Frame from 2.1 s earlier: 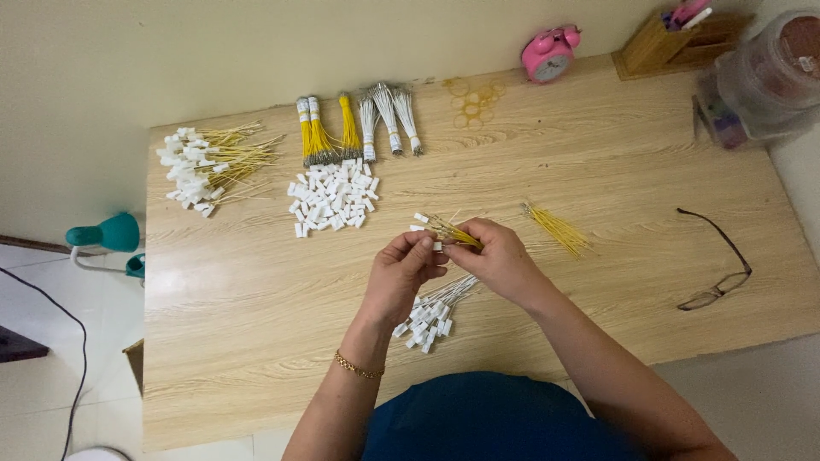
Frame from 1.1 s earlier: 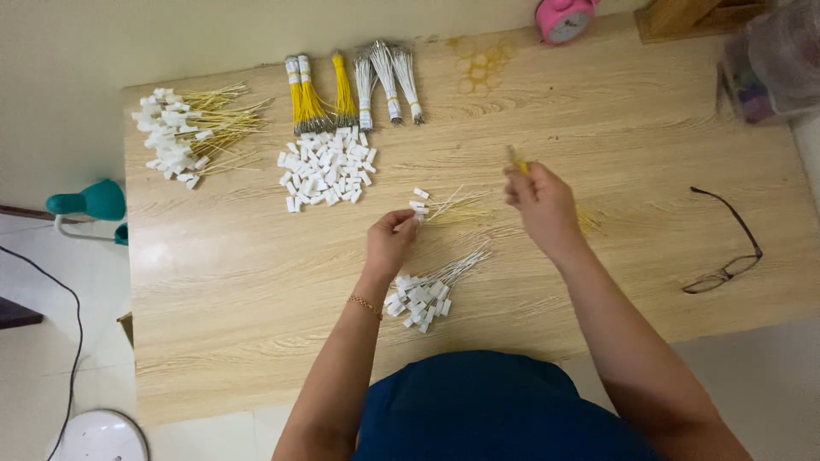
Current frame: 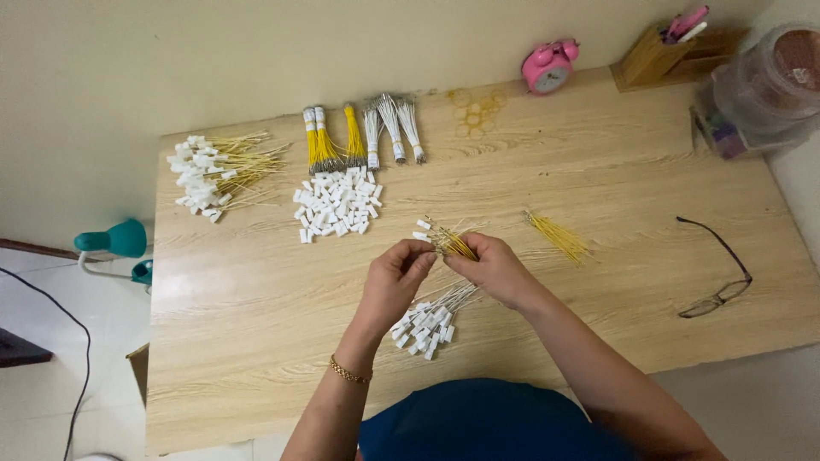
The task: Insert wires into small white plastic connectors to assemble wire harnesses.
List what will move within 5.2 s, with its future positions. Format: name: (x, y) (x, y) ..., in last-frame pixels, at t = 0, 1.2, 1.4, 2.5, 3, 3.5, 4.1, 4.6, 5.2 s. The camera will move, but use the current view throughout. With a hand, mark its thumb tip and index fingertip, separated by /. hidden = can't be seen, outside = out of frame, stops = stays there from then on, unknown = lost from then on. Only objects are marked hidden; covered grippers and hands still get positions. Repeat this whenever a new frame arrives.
bunch of yellow wires: (461, 247) (463, 244) (465, 240) (466, 235) (464, 234) (461, 235) (457, 241) (448, 242) (502, 204)
white connector with wire: (432, 252) (433, 252) (428, 250) (430, 249) (431, 248) (431, 249) (435, 251) (434, 251) (411, 263)
left hand: (432, 258)/(434, 253) (435, 250)/(440, 254) (426, 247)/(431, 250) (418, 250)/(426, 243) (419, 246)/(426, 240) (418, 244)/(426, 241) (424, 249)/(430, 244) (427, 250)/(429, 248) (412, 270)/(408, 257)
right hand: (448, 258)/(444, 253) (447, 255)/(450, 251) (451, 250)/(454, 248) (451, 246)/(459, 246) (453, 248)/(463, 255) (456, 248)/(463, 247) (451, 252)/(454, 243) (445, 250)/(450, 246) (496, 210)/(491, 207)

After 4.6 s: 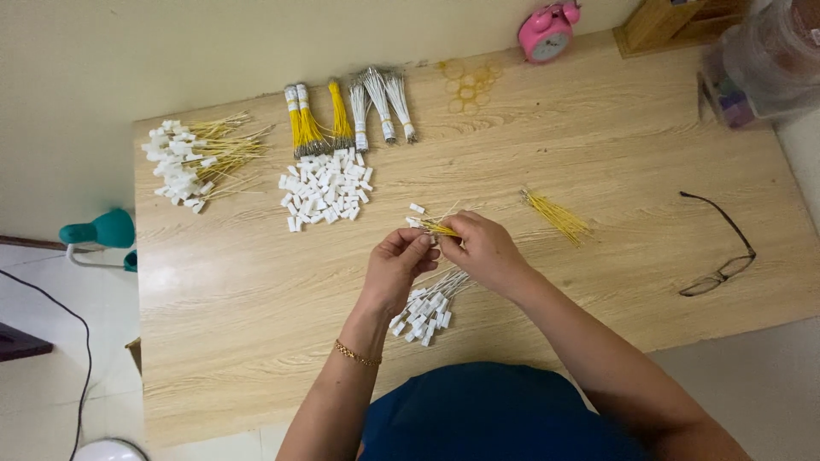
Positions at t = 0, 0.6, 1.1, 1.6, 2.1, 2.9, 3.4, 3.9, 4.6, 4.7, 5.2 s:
bunch of yellow wires: (445, 230) (500, 189) (468, 232) (464, 228) (450, 233) (460, 232) (460, 231) (462, 232) (461, 233) (463, 228) (452, 231)
white connector with wire: (430, 239) (408, 251) (409, 249) (409, 249) hidden hidden hidden hidden hidden hidden hidden
white connector with wire: hidden hidden hidden (409, 280) (434, 241) (427, 237) (430, 237) (429, 240) (438, 241) stops
left hand: (424, 239)/(425, 237) (409, 259)/(405, 246) (412, 292)/(409, 286) (409, 284)/(410, 276) (430, 244)/(431, 242) (419, 243)/(427, 230) (420, 241)/(426, 231) (418, 240)/(421, 227) (425, 239)/(427, 228) (423, 241)/(425, 228) (428, 243)/(430, 234)
right hand: (441, 239)/(446, 234) (494, 195)/(489, 191) (458, 236)/(459, 244) (457, 234)/(456, 246) (446, 241)/(444, 248) (452, 241)/(452, 237) (451, 240)/(457, 232) (452, 244)/(456, 235) (449, 246)/(456, 244) (452, 242)/(454, 239) (446, 241)/(450, 239)

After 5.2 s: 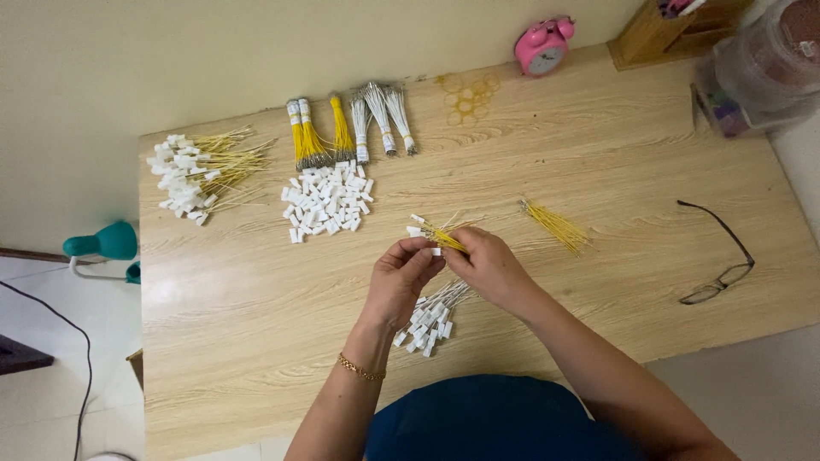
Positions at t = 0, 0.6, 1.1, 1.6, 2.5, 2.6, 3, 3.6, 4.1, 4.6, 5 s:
bunch of yellow wires: (450, 241) (503, 207) (450, 237) (481, 242) (472, 232) (471, 233) (477, 232) (478, 231) (473, 232) (457, 233) (459, 227)
white connector with wire: (436, 251) (405, 245) hidden hidden hidden hidden hidden hidden hidden hidden hidden
white connector with wire: hidden hidden hidden (385, 311) (447, 241) (445, 241) (441, 239) (441, 243) (443, 246) (440, 243) (431, 246)
left hand: (426, 252)/(428, 244) (412, 247)/(407, 233) (394, 213)/(420, 202) (384, 316)/(385, 307) (444, 240)/(450, 239) (442, 240)/(447, 240) (440, 240)/(444, 233) (430, 241)/(440, 235) (431, 243)/(442, 236) (432, 242)/(438, 238) (431, 245)/(436, 240)
right hand: (444, 251)/(448, 249) (507, 215)/(501, 218) (449, 249)/(450, 256) (476, 252)/(475, 258) (461, 243)/(463, 247) (461, 242)/(464, 247) (460, 243)/(463, 247) (464, 246)/(475, 248) (459, 244)/(473, 250) (450, 244)/(463, 245) (454, 237)/(463, 241)

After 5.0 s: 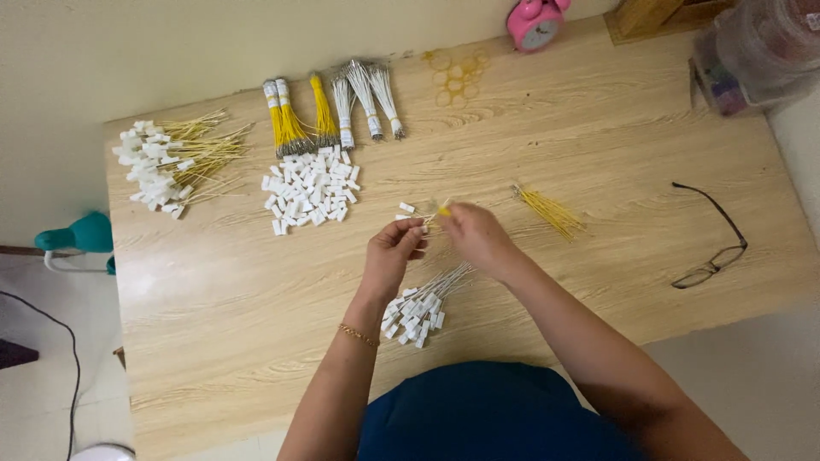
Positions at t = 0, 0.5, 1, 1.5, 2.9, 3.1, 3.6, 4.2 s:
bunch of yellow wires: (446, 211) (488, 212) (429, 248) (426, 216) (433, 224) (440, 218) (430, 222) (506, 176)
white connector with wire: (418, 230) (397, 248) (397, 248) hidden hidden hidden hidden hidden
white connector with wire: hidden (423, 265) (421, 262) (399, 235) (409, 234) (408, 233) (413, 233) (389, 235)
left hand: (417, 230)/(423, 225) (408, 281)/(403, 270) (411, 292)/(410, 288) (393, 252)/(395, 245) (401, 236)/(407, 224) (397, 234)/(404, 223) (401, 233)/(409, 224) (397, 240)/(395, 222)
right hand: (441, 221)/(450, 225) (482, 217)/(487, 227) (425, 255)/(434, 250) (417, 228)/(422, 228) (426, 236)/(429, 227) (428, 232)/(432, 228) (423, 234)/(430, 233) (491, 184)/(488, 178)

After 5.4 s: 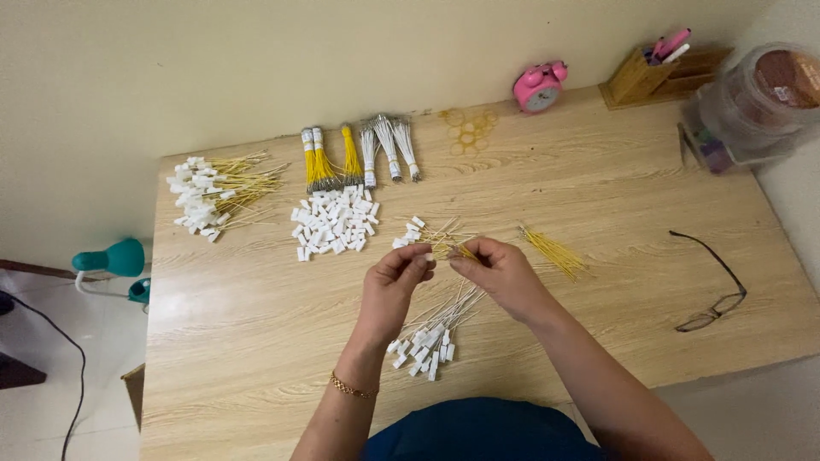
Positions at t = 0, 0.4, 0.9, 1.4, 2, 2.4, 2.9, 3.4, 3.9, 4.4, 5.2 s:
bunch of yellow wires: (466, 254) (469, 252) (465, 251) (454, 251) (479, 246) (461, 276) (463, 270) (465, 263) (465, 260) (467, 256) (457, 258)
white connector with wire: (428, 257) (427, 259) (430, 263) (431, 261) (410, 262) (410, 262) hidden hidden hidden hidden hidden
white connector with wire: hidden hidden hidden hidden (393, 327) (398, 316) (435, 274) (433, 269) stops
left hand: (422, 260)/(429, 249) (421, 264)/(425, 249) (427, 268)/(430, 253) (428, 265)/(433, 253) (400, 296)/(403, 290) (397, 318)/(399, 314) (433, 272)/(437, 271) (429, 271)/(436, 261) (426, 271)/(429, 259) stops
right hand: (455, 263)/(452, 263) (451, 261)/(455, 255) (452, 262)/(455, 257) (446, 257)/(452, 256) (475, 249)/(476, 249) (451, 285)/(452, 285) (447, 276)/(448, 275) (447, 271)/(446, 266) (451, 266)/(454, 260) (451, 269)/(457, 265) (444, 269)/(451, 274)

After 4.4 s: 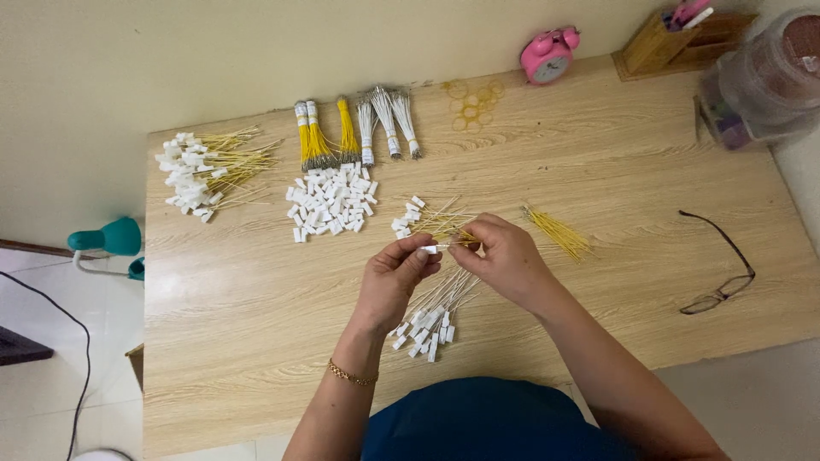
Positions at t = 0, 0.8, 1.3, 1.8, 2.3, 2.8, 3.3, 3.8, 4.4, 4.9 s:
bunch of yellow wires: (468, 238) (457, 240) (452, 240) (507, 207) (459, 249) (467, 245) (467, 244) (464, 244) (461, 248) (451, 246)
white connector with wire: (429, 250) (429, 250) (431, 249) (408, 256) (409, 257) (409, 257) hidden hidden hidden hidden
white connector with wire: hidden hidden hidden hidden (388, 325) (405, 293) (427, 252) stops
left hand: (422, 253)/(429, 240) (422, 254)/(429, 241) (425, 254)/(431, 245) (404, 263)/(401, 245) (390, 326)/(388, 318) (384, 291)/(386, 287) (417, 251)/(419, 242) stops
right hand: (450, 251)/(457, 247) (444, 251)/(450, 256) (440, 250)/(446, 257) (493, 210)/(500, 221) (450, 256)/(452, 266) (448, 255)/(447, 253) (445, 256)/(446, 250) (446, 255)/(449, 249) (444, 259)/(443, 252) (440, 254)/(446, 250)

